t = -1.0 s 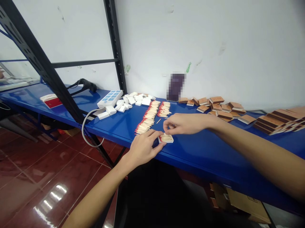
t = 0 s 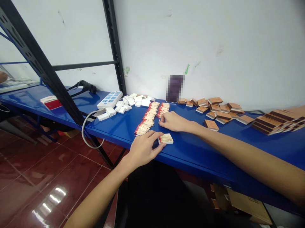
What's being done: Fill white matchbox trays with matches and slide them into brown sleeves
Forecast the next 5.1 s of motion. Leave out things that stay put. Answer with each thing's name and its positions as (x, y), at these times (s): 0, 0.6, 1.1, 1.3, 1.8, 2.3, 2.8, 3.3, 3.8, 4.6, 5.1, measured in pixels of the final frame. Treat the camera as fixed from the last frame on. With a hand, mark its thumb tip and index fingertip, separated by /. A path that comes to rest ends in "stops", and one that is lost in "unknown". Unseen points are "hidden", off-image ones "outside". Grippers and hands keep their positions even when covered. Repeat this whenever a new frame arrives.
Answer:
pinch of red-tipped matches: (159, 122) (164, 126) (163, 135) hidden hidden hidden hidden hidden hidden hidden hidden
pinch of red-tipped matches: hidden hidden hidden hidden hidden (163, 120) (164, 123) (164, 123) (163, 135) hidden hidden
left hand: (164, 143)/(163, 135) (165, 144)/(163, 134) (164, 144)/(163, 133) (165, 144)/(164, 137) (164, 144)/(167, 136) (164, 144)/(163, 127) (164, 144)/(164, 128) (164, 144)/(163, 127) (164, 144)/(164, 133) (165, 143)/(164, 135) (164, 143)/(164, 131)
right hand: (160, 124)/(165, 126) (169, 127)/(169, 128) (172, 138)/(172, 140) (169, 132)/(170, 133) (166, 118)/(167, 119) (169, 121)/(173, 123) (169, 120)/(172, 123) (165, 121)/(169, 124) (167, 136)/(173, 138) (166, 119)/(168, 121) (167, 117)/(168, 118)

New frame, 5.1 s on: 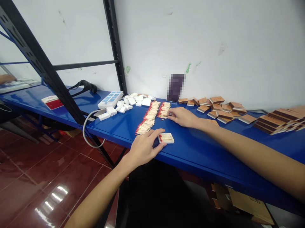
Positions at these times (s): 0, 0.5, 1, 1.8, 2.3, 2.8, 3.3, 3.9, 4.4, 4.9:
right hand: (168, 117)/(168, 118) (168, 117)/(171, 119) (170, 121)/(170, 124) (167, 123)/(172, 125) (171, 131)/(176, 134) (168, 116)/(168, 117) (168, 118)/(169, 120) (172, 117)/(169, 116) (170, 116)/(168, 117) (171, 119)/(173, 120)

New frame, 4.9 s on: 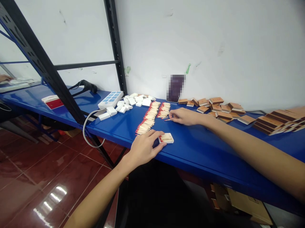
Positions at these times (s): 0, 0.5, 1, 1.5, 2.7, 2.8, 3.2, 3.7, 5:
brown matchbox sleeve: (212, 127) (212, 127) (212, 127) (212, 127) (212, 127) (212, 127) hidden hidden (185, 137)
pinch of red-tipped matches: (167, 120) (165, 124) (164, 132) (168, 129) hidden hidden hidden hidden hidden
pinch of red-tipped matches: hidden hidden hidden hidden (165, 118) (165, 118) (165, 123) (164, 136) hidden
left hand: (166, 143)/(164, 135) (165, 143)/(163, 128) (165, 143)/(164, 131) (165, 142)/(164, 136) (165, 143)/(165, 131) (166, 143)/(165, 132) (165, 143)/(165, 129) (165, 143)/(164, 138) (166, 144)/(166, 135)
right hand: (171, 120)/(173, 121) (168, 123)/(172, 126) (167, 132)/(169, 135) (173, 128)/(177, 130) (167, 118)/(166, 118) (167, 118)/(167, 119) (168, 121)/(172, 125) (165, 137)/(170, 139) (185, 142)/(180, 133)

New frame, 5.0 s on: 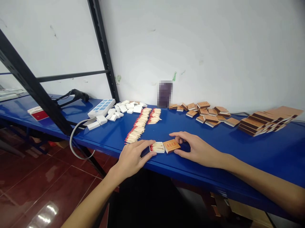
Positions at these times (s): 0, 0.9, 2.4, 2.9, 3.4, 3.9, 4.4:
brown matchbox sleeve: (172, 146) (165, 149) (254, 117) (252, 117) (252, 118) stops
white matchbox tray: hidden hidden hidden hidden hidden (121, 110) (164, 152)
brown matchbox sleeve: hidden hidden hidden hidden hidden (213, 123) (196, 129)
left hand: (155, 153)/(155, 143) (157, 154)/(156, 140) (151, 149)/(154, 145) (151, 149)/(154, 146) (135, 132)/(137, 131) (121, 113)/(122, 111) (159, 148)/(168, 139)
right hand: (174, 150)/(170, 140) (165, 156)/(164, 146) (247, 120)/(251, 120) (247, 121)/(245, 119) (235, 121)/(233, 118) (211, 124)/(203, 120) (193, 132)/(189, 128)

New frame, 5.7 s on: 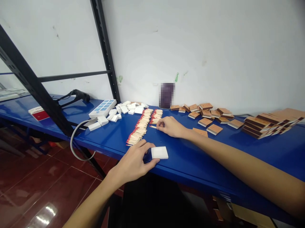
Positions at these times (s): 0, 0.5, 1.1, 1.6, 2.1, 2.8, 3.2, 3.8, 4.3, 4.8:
white matchbox tray: (160, 153) (160, 152) (159, 149) (160, 153) (159, 150) (153, 148) (157, 146) (159, 149) stops
pinch of red-tipped matches: (153, 127) (154, 129) (153, 130) (152, 134) (151, 135) (154, 150) (157, 150) (159, 154) stops
left hand: (158, 159)/(157, 151) (158, 157)/(157, 150) (158, 157)/(154, 145) (159, 160)/(155, 149) (157, 158)/(155, 146) (155, 151)/(152, 144) (155, 151)/(153, 141) (156, 154)/(155, 143) stops
right hand: (158, 128)/(158, 130) (159, 129)/(159, 132) (157, 128)/(157, 132) (152, 135)/(152, 137) (154, 134)/(154, 136) (159, 147)/(160, 150) (159, 126)/(157, 127) (158, 125)/(157, 127) (158, 125)/(158, 127) (159, 126)/(159, 129)

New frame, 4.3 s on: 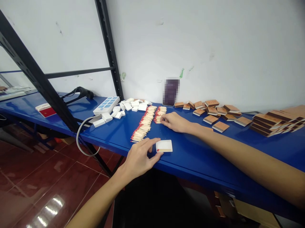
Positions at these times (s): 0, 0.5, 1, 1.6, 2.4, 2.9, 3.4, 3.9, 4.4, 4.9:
pinch of red-tipped matches: (161, 123) (159, 125) (161, 126) (163, 129) (162, 147) (162, 148) hidden hidden hidden hidden
pinch of red-tipped matches: hidden hidden hidden hidden (161, 125) (158, 123) (161, 126) (161, 145) (163, 147) (163, 147)
right hand: (162, 122)/(161, 124) (162, 123)/(163, 126) (164, 125)/(164, 127) (169, 130)/(173, 132) (165, 125)/(166, 126) (162, 122)/(161, 124) (163, 123)/(166, 127) (165, 142)/(166, 145) (162, 121)/(162, 123) (164, 121)/(163, 122)

